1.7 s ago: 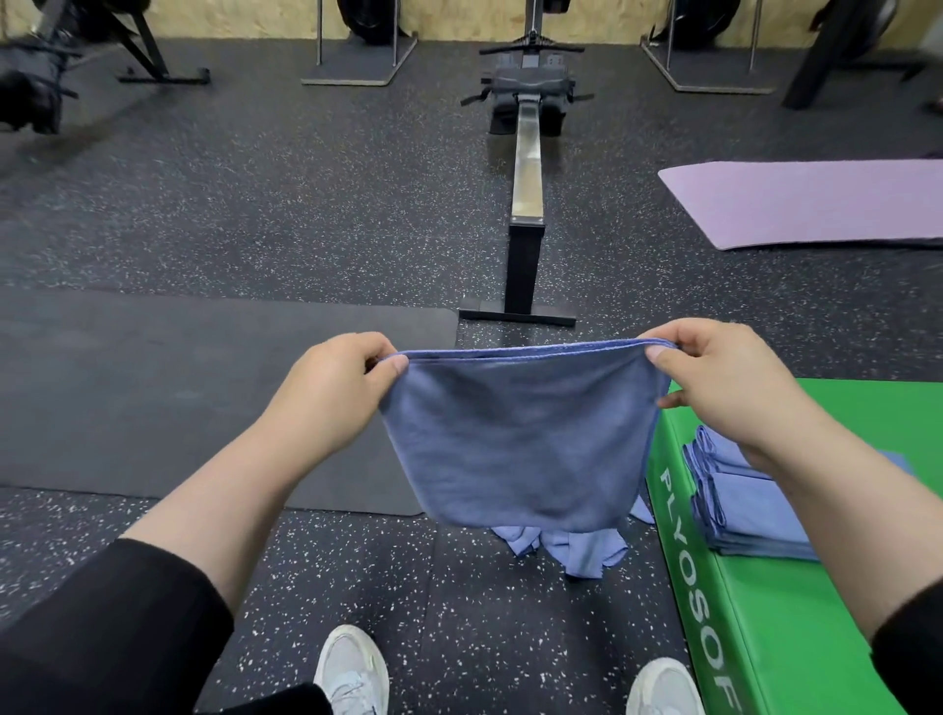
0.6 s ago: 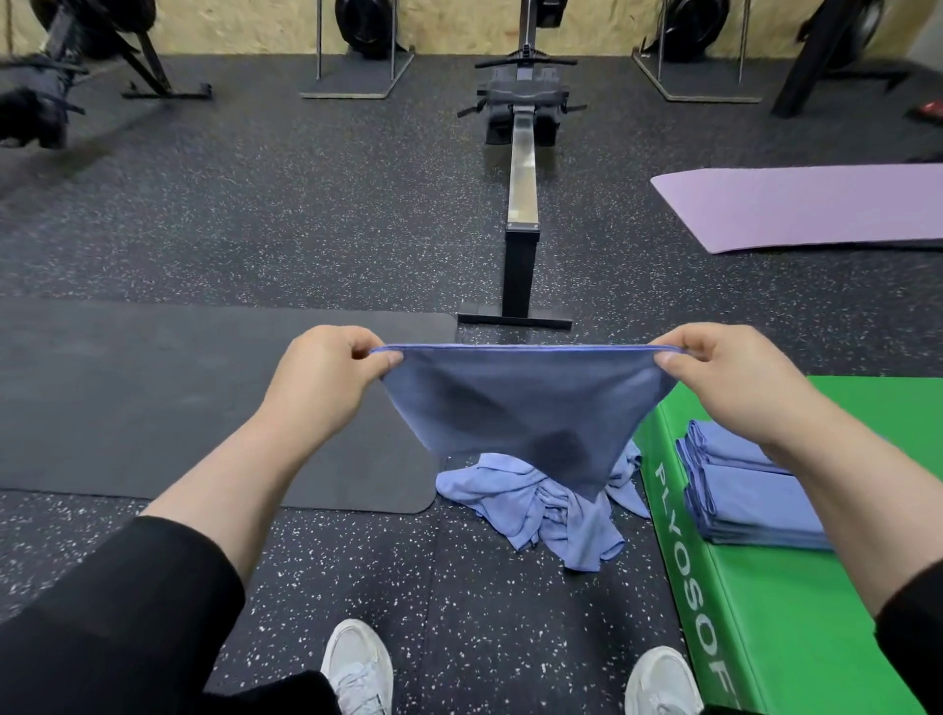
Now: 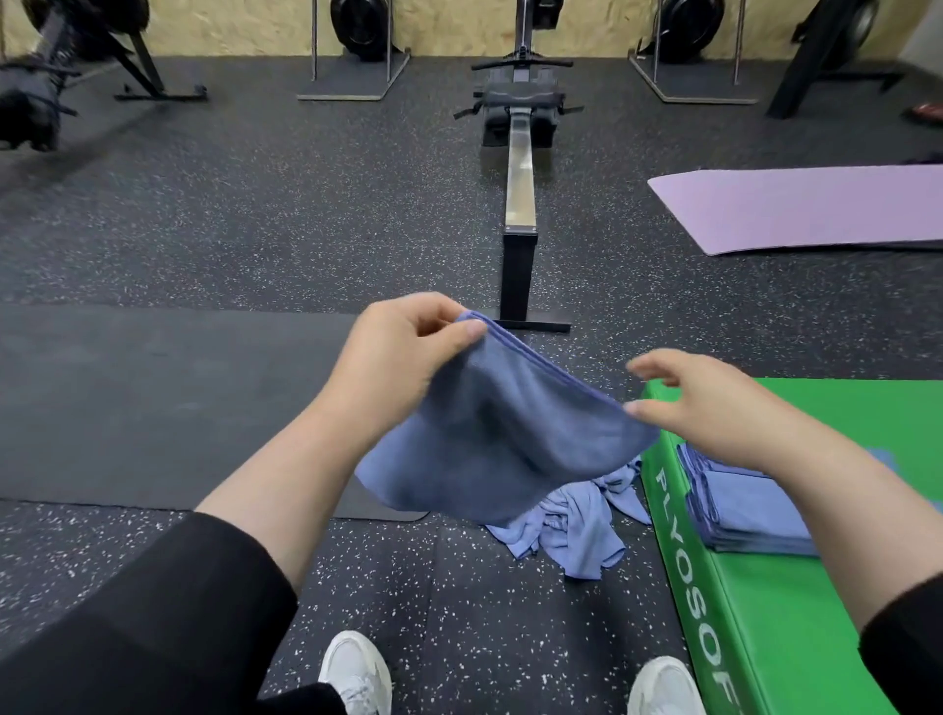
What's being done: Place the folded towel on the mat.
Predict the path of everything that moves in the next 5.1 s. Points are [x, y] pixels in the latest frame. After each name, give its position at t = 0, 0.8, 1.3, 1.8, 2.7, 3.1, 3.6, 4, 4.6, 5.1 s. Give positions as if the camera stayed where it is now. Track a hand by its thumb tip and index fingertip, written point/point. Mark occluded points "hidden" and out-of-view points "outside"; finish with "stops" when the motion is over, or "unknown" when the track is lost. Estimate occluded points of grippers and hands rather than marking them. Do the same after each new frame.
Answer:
blue microfiber towel: [494, 431] [549, 456] [530, 407] [535, 408] [546, 342] [552, 406] [550, 390] [546, 416] [517, 381] [539, 422]
left hand: [477, 323]/[474, 337] [459, 458]/[436, 465] [394, 359]/[382, 379] [438, 342]/[432, 355] [561, 373]/[578, 388] [521, 399]/[518, 332] [501, 383]/[504, 345] [499, 403]/[478, 401] [465, 355]/[456, 338] [512, 366]/[487, 378]
right hand: [625, 412]/[624, 376] [595, 333]/[596, 345] [672, 328]/[663, 345] [632, 340]/[621, 360] [554, 340]/[544, 356] [572, 353]/[550, 359] [581, 350]/[558, 353] [579, 355]/[556, 355] [577, 349]/[556, 353] [571, 353]/[554, 360]

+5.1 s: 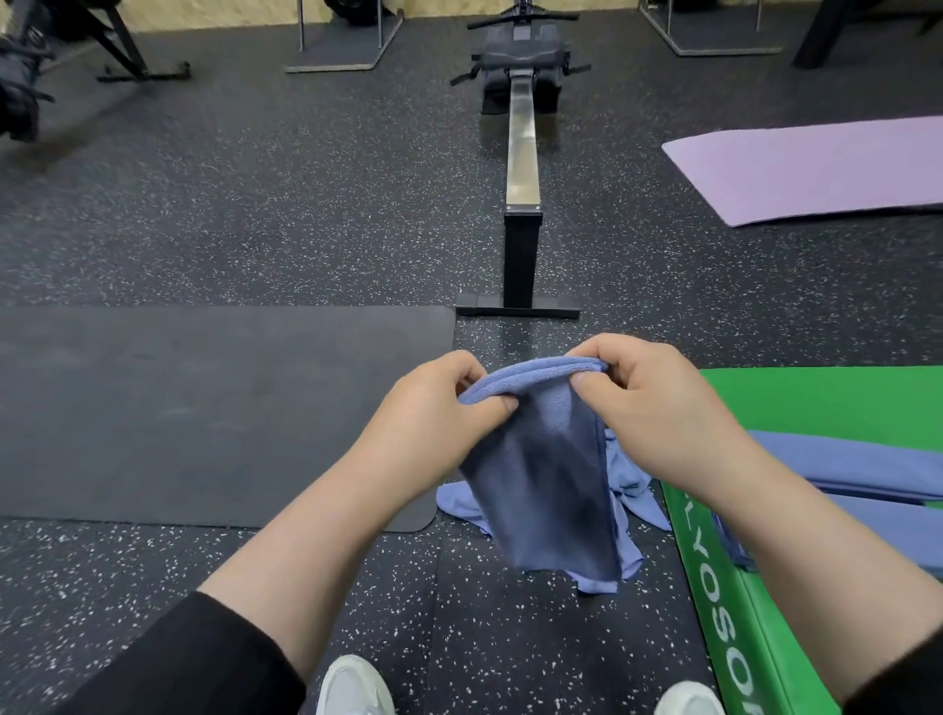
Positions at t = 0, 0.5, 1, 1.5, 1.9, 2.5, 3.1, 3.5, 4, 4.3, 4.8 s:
blue microfiber towel: [545, 464] [521, 436] [537, 419] [539, 445] [587, 417] [543, 362] [537, 400] [515, 383] [548, 388] [536, 445] [546, 444]
left hand: [511, 394]/[481, 410] [515, 386]/[495, 415] [500, 381]/[510, 355] [570, 428]/[555, 408] [564, 478]/[549, 452] [570, 374]/[536, 292] [508, 368]/[536, 389] [519, 389]/[544, 357] [536, 392]/[505, 343] [568, 428]/[530, 408] [548, 487]/[545, 456]
right hand: [583, 377]/[562, 388] [540, 397]/[526, 404] [560, 377]/[548, 372] [573, 339]/[580, 351] [670, 281]/[661, 289] [564, 337]/[541, 342] [547, 349]/[534, 359] [532, 360]/[504, 382] [577, 350]/[556, 338] [542, 369]/[541, 364] [573, 347]/[569, 345]

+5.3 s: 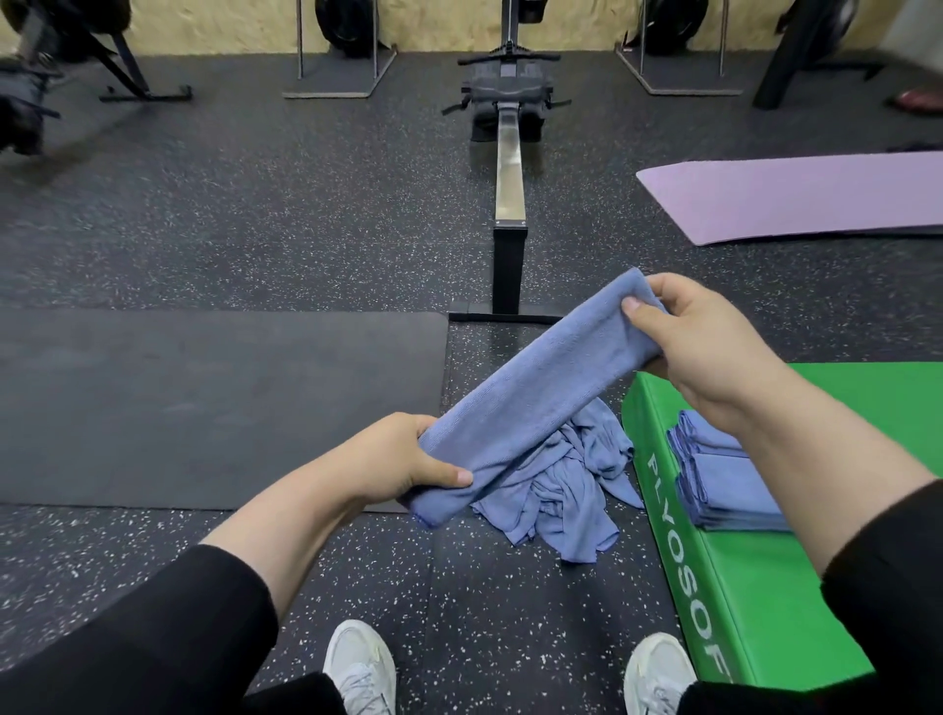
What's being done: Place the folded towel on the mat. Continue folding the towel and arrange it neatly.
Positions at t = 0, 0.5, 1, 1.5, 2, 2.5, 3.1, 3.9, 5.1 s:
blue microfiber towel: [533, 395] [560, 390] [747, 373] [793, 420] [771, 428] [764, 431] [758, 443] [786, 440] [786, 440]
left hand: [473, 481]/[465, 459] [456, 436]/[441, 435] [646, 377]/[638, 380] [710, 405]/[708, 408] [755, 436]/[736, 437] [740, 424]/[739, 425] [719, 430]/[704, 427] [696, 390]/[681, 384] [478, 427]/[473, 430]
right hand: [623, 299]/[612, 300] [679, 337]/[671, 339] [893, 351]/[885, 356] [912, 427]/[908, 417] [815, 436]/[830, 435] [808, 438]/[820, 404] [805, 448]/[790, 432] [747, 380]/[746, 373] [532, 410]/[524, 410]

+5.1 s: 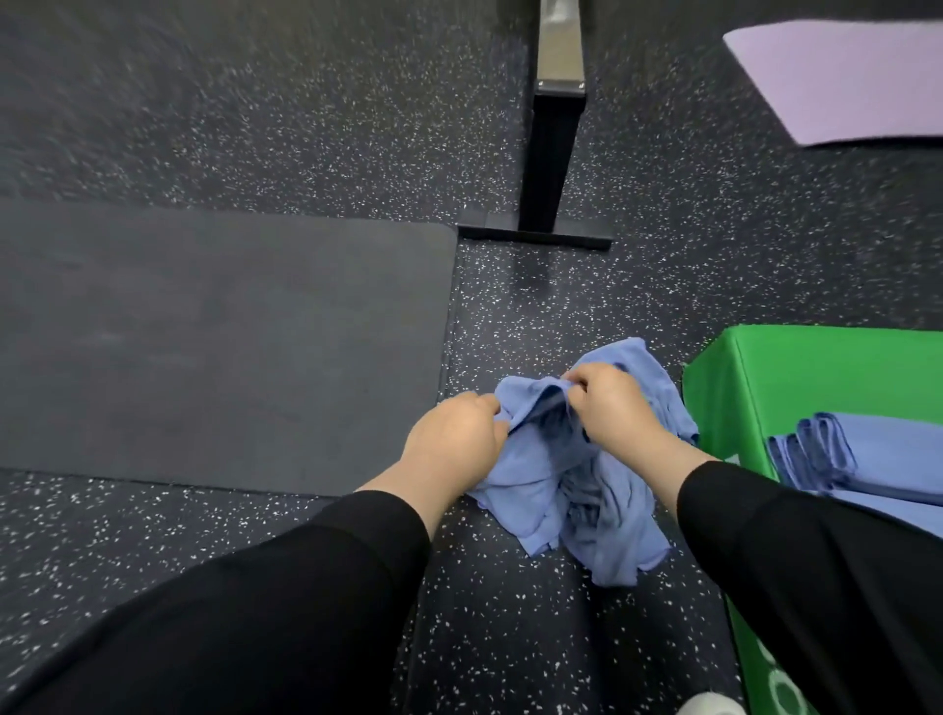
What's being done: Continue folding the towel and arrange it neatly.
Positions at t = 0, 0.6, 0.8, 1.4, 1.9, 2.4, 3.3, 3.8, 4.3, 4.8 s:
blue microfiber towel: [538, 435] [596, 541] [640, 695] [579, 707] [566, 631] [688, 502] [619, 521] [627, 595] [633, 560] [635, 552]
left hand: [495, 416]/[488, 416] [571, 342]/[540, 406] [587, 407]/[513, 471] [640, 360]/[583, 416] [622, 340]/[589, 386] [594, 387]/[544, 465] [593, 401]/[608, 392] [669, 394]/[664, 406] [652, 421]/[630, 461] [626, 399]/[622, 457]
right hand: [577, 388]/[564, 386] [769, 318]/[687, 301] [771, 341]/[710, 381] [584, 482]/[570, 405] [610, 382]/[589, 372] [810, 247]/[808, 297] [693, 329]/[730, 389] [643, 410]/[615, 381] [635, 450]/[591, 411] [649, 446]/[590, 302]

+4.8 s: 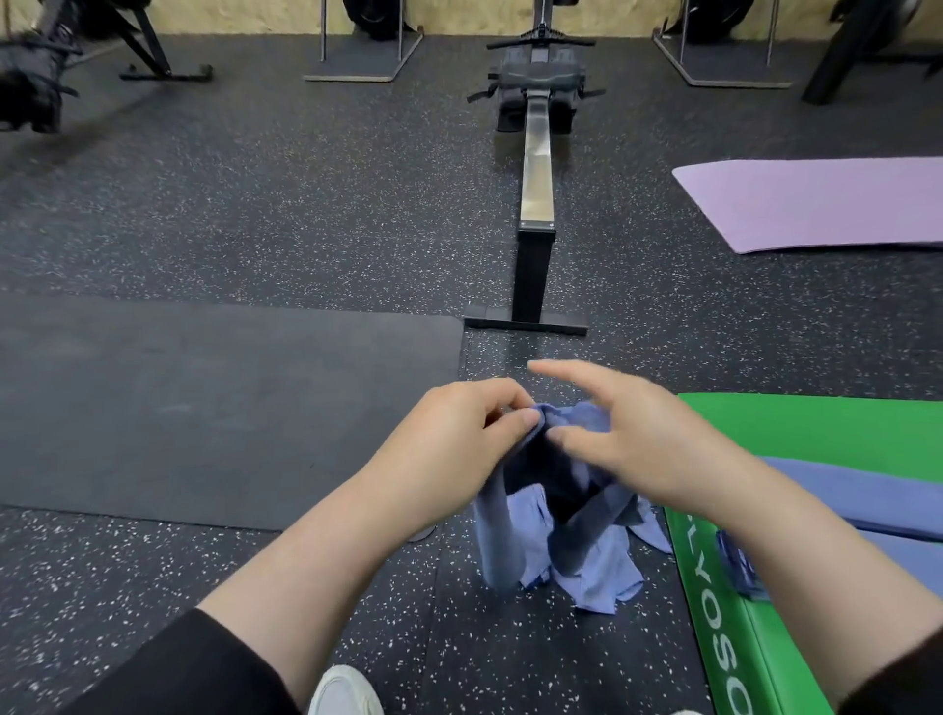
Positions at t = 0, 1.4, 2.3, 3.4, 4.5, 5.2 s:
blue microfiber towel: [542, 479] [554, 461] [548, 523] [535, 486] [508, 469] [506, 560]
left hand: [534, 411]/[533, 434] [499, 356]/[483, 402] [555, 422]/[552, 442] [505, 473]/[476, 464] [346, 389]/[385, 402] [596, 419]/[563, 415]
right hand: [550, 436]/[521, 372] [573, 367]/[574, 365] [555, 381]/[528, 411] [652, 383]/[636, 403] [689, 418]/[691, 433] [546, 464]/[564, 456]

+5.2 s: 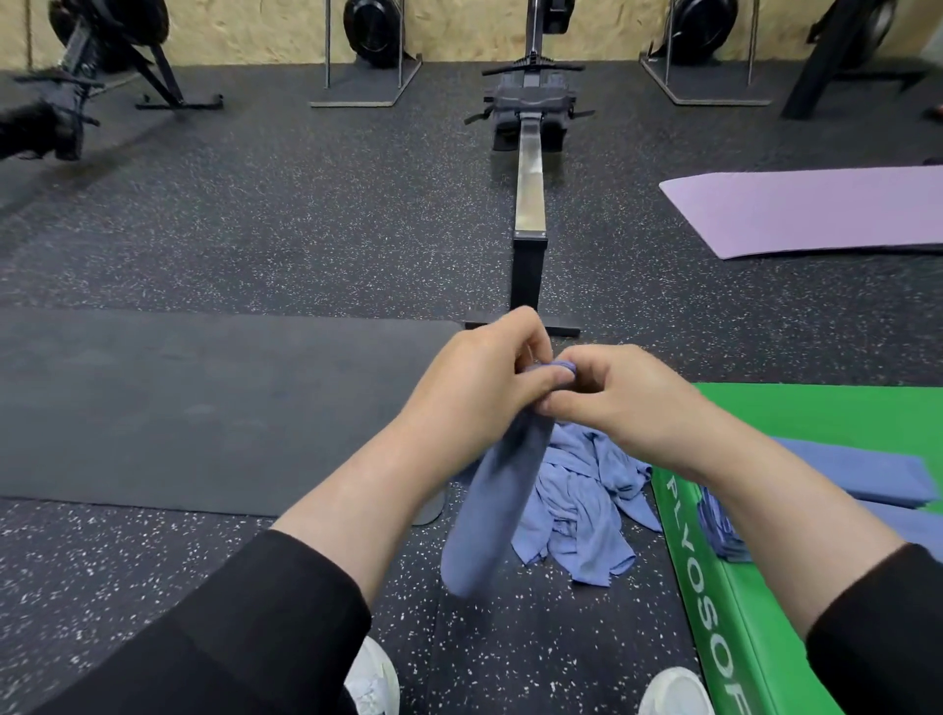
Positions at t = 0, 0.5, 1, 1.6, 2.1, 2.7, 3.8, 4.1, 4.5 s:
blue microfiber towel: [501, 479] [545, 457] [537, 426] [520, 413] [532, 415] [525, 427] [528, 412] [534, 444] [516, 405]
left hand: [568, 368]/[543, 365] [513, 376]/[507, 401] [399, 406]/[412, 419] [379, 344]/[369, 373] [397, 348]/[394, 371] [525, 344]/[522, 364] [513, 402]/[521, 326] [506, 418]/[483, 409] [485, 365]/[461, 379]
right hand: [531, 405]/[546, 402] [576, 392]/[573, 397] [630, 356]/[614, 365] [663, 360]/[637, 367] [653, 369]/[649, 390] [552, 371]/[543, 396] [544, 390]/[526, 395] [556, 381]/[549, 386] [559, 362]/[559, 371]

